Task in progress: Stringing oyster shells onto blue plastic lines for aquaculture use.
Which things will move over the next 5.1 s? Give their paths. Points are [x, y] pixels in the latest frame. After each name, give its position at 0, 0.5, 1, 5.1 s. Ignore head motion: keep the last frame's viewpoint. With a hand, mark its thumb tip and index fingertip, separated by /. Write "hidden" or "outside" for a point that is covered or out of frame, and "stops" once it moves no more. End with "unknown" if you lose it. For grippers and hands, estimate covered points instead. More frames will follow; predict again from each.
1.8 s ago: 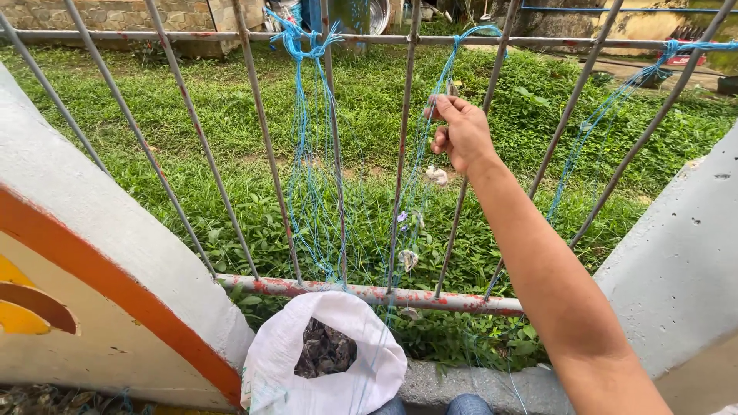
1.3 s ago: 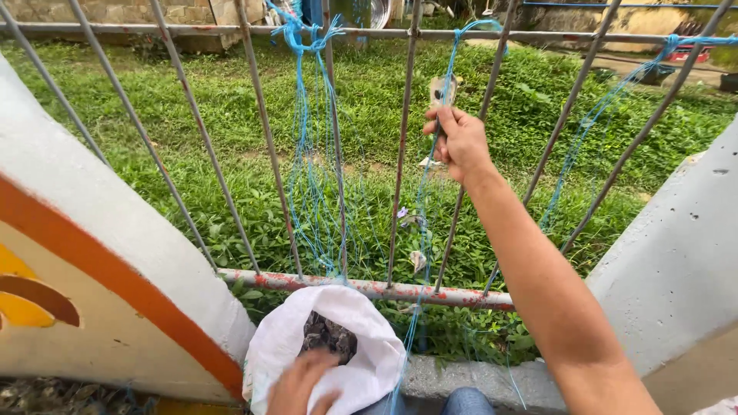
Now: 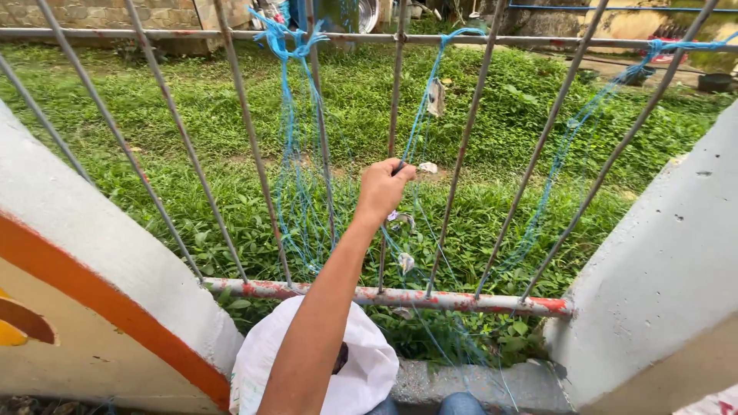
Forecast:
single blue plastic line: [416, 202] [416, 202] [416, 202] [491, 339]
bunch of blue plastic strands: [415, 127] [419, 132] [408, 135] [318, 188]
left hand: [412, 169]/[412, 177] [429, 173]/[431, 177] [393, 203]/[396, 215] [186, 353]/[195, 337]
right hand: [491, 393]/[479, 389] [559, 366]/[564, 342] [451, 253]/[445, 243] outside

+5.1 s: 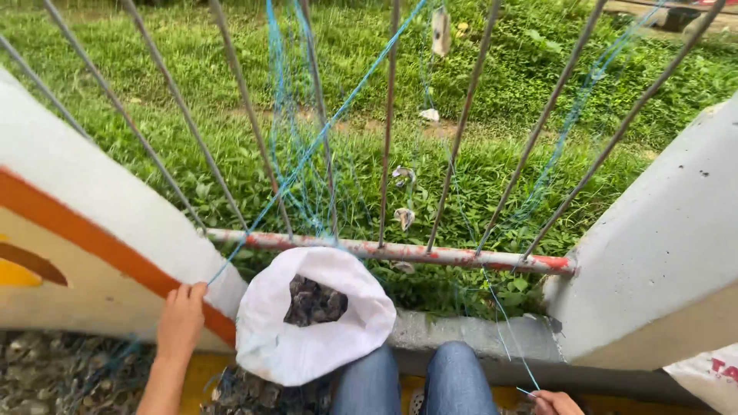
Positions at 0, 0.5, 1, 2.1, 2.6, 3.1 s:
single blue plastic line: [494, 294] [460, 315] [470, 310] [420, 259] [438, 272] [440, 272]
bunch of blue plastic strands: [319, 138] [362, 66] stops
whitish oyster shell: hidden hidden hidden [408, 315] [388, 322] [409, 338]
left hand: [197, 302]/[204, 287] [230, 307]/[214, 281] [304, 285]/[298, 278] [386, 328]/[401, 309] [382, 311]/[392, 305] [405, 325]/[419, 321]
right hand: [533, 399]/[526, 395] [504, 401]/[496, 402] outside [421, 324]/[417, 315] [440, 342]/[433, 330] [440, 344]/[437, 336]

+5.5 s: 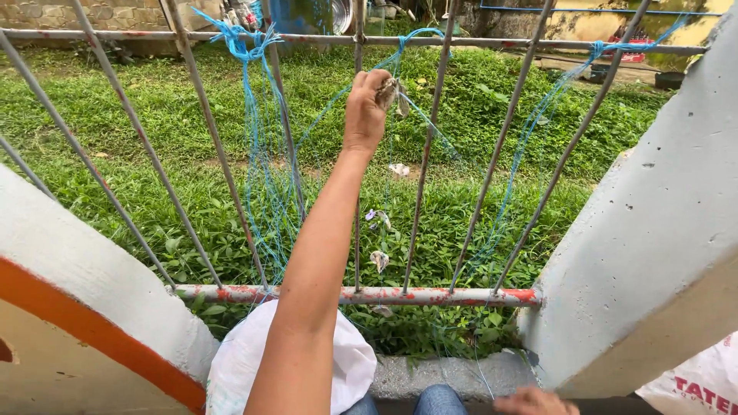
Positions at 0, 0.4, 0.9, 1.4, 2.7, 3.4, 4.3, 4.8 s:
single blue plastic line: [432, 124] [425, 125] [417, 123] [416, 115] [397, 70] [418, 83] [433, 152] [417, 225]

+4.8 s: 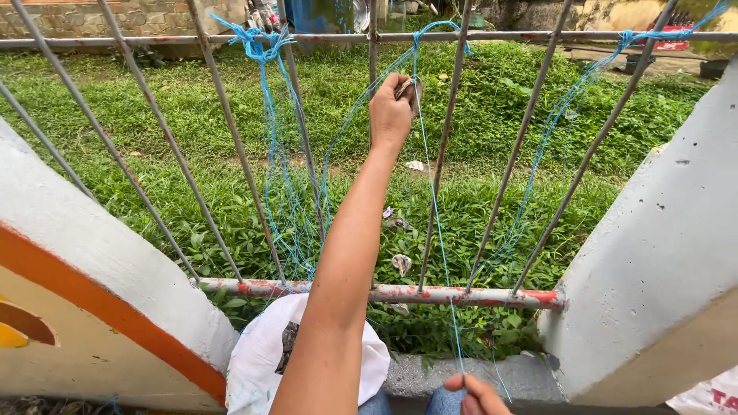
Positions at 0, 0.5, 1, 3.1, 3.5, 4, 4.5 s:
single blue plastic line: [438, 225] [427, 237] [421, 238] [392, 293] [397, 307] [470, 401] [435, 387]
whitish oyster shell: [406, 91] [408, 100] [410, 103] [398, 113] stops
left hand: [410, 86]/[411, 83] [407, 86]/[418, 76] [410, 78]/[417, 82] [378, 360]/[388, 380] [387, 364]/[398, 380] [321, 362]/[325, 359] [290, 317]/[292, 309]
right hand: [467, 397]/[458, 380] [445, 384]/[441, 377] [435, 382]/[430, 375] outside outside outside outside

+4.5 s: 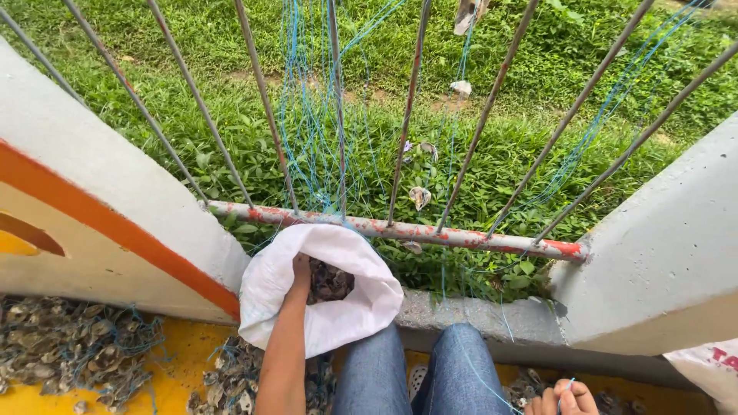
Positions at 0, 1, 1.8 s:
single blue plastic line: [450, 323] [443, 258] [438, 254]
rough gray oyster shell: hidden [414, 301] [433, 326]
left hand: [308, 245]/[310, 237] [391, 297]/[411, 299] [440, 350]/[436, 312]
right hand: [569, 393]/[558, 389] [453, 335]/[448, 321] [452, 340]/[456, 314]

